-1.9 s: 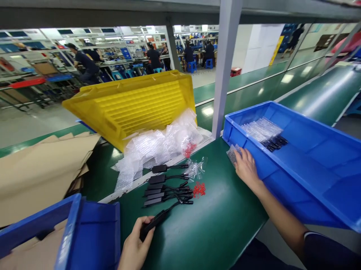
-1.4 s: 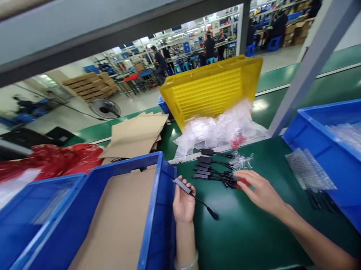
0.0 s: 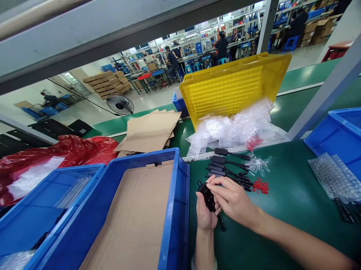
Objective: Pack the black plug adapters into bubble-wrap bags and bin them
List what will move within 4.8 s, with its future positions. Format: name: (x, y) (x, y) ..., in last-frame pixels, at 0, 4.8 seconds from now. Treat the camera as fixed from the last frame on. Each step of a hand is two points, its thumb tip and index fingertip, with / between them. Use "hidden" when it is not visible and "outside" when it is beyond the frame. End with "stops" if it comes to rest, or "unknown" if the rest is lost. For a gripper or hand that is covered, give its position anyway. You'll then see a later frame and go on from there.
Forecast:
black plug adapter with cable: (208, 198) (237, 185)
left hand: (199, 191)/(213, 180) (208, 209)/(210, 211)
right hand: (216, 190)/(205, 188) (256, 207)/(247, 210)

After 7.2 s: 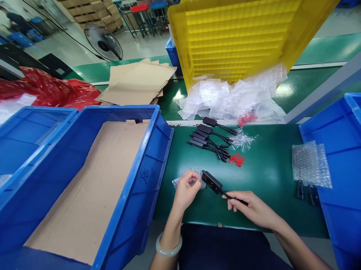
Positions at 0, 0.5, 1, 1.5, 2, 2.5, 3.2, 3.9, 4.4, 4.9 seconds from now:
black plug adapter with cable: (213, 183) (214, 184) (222, 195) (229, 188) (302, 160) hidden hidden hidden hidden hidden
clear bubble-wrap bag: (186, 180) (205, 173) (220, 194) (230, 186) (304, 156) (290, 158) stops
black plug adapter with cable: (197, 144) (197, 144) (197, 144) (197, 144) (197, 144) (197, 144) (201, 134) (186, 147) (185, 155) (186, 157)
left hand: (199, 180)/(199, 182) (210, 193)/(214, 195) (209, 192)/(215, 188) (210, 184)/(215, 176) (202, 159)/(203, 154) (191, 150)/(192, 149) (185, 148)/(188, 150) (183, 149)/(184, 148) (182, 158)/(190, 148) (183, 162)/(190, 151)
right hand: (230, 200)/(223, 204) (225, 197)/(218, 188) (239, 198)/(222, 192) (243, 187)/(242, 191) (303, 161)/(305, 155) (265, 154)/(265, 147) (211, 139)/(212, 142) (197, 162)/(193, 162) (200, 150)/(190, 148) (194, 150)/(183, 147)

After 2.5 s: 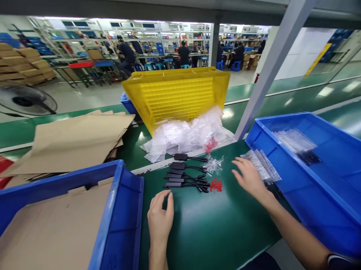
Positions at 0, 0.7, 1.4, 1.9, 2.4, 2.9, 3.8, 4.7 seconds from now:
black plug adapter with cable: (175, 184) (177, 174) (166, 196) (167, 206) (169, 208) (167, 207) (168, 212) (170, 211)
left hand: (171, 195)/(172, 194) (164, 196)/(168, 197) (164, 200)/(164, 197) (165, 212)/(171, 195) (166, 216)/(171, 198) (165, 213)/(168, 196) (164, 218)/(172, 199) (165, 217)/(172, 199)
right hand: (234, 170)/(232, 164) (189, 175)/(190, 177) (182, 208)/(178, 209) (181, 194)/(171, 196) (176, 197)/(164, 199) (177, 204)/(167, 209) (173, 200)/(161, 201) (177, 200)/(174, 207)

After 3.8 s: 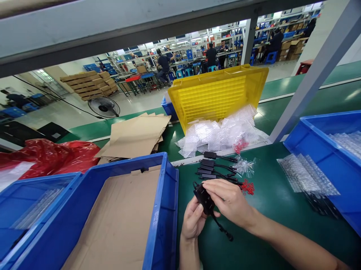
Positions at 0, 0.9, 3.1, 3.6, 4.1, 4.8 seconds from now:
black plug adapter with cable: (205, 200) (207, 199) hidden (235, 194) (237, 192) (250, 201)
clear bubble-wrap bag: hidden hidden hidden (192, 151) (191, 144) (214, 209)
right hand: (210, 190)/(200, 189) (214, 190)/(212, 196) unknown

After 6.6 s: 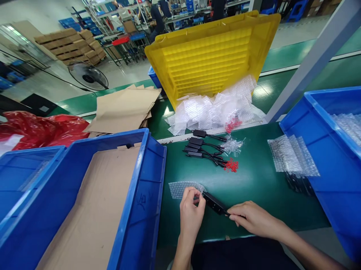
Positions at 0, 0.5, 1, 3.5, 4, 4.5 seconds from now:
clear bubble-wrap bag: (185, 190) (185, 184) (219, 204) hidden hidden hidden
brown cardboard sheet: (93, 208) (93, 208) (93, 208) (93, 208) (93, 208) (100, 222)
left hand: (200, 195)/(202, 198) (196, 199)/(201, 200) (212, 204)/(216, 189) (207, 181)/(206, 182) (208, 178)/(207, 178) (204, 178)/(205, 179)
right hand: (230, 216)/(238, 228) (226, 205)/(221, 208) (231, 207)/(217, 200) unknown

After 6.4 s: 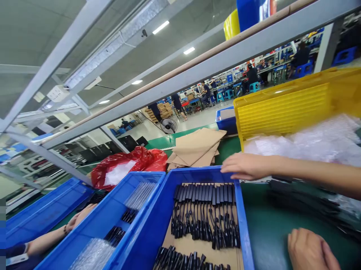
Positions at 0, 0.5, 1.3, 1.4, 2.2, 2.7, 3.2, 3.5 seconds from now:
black plug adapter with cable: hidden (296, 205) (296, 205) (296, 205) (340, 167) outside outside (345, 258)
left hand: (325, 252)/(327, 252) (281, 221)/(279, 217) (288, 223)/(288, 220) (287, 224)/(289, 221) (278, 214)/(277, 213) (271, 210)/(265, 207) (272, 207)/(268, 206) (288, 211)/(286, 215)
right hand: (232, 177)/(222, 174) (267, 226)/(247, 218) (342, 262)/(324, 250) (327, 235)/(313, 226) (360, 195)/(347, 193) outside outside outside

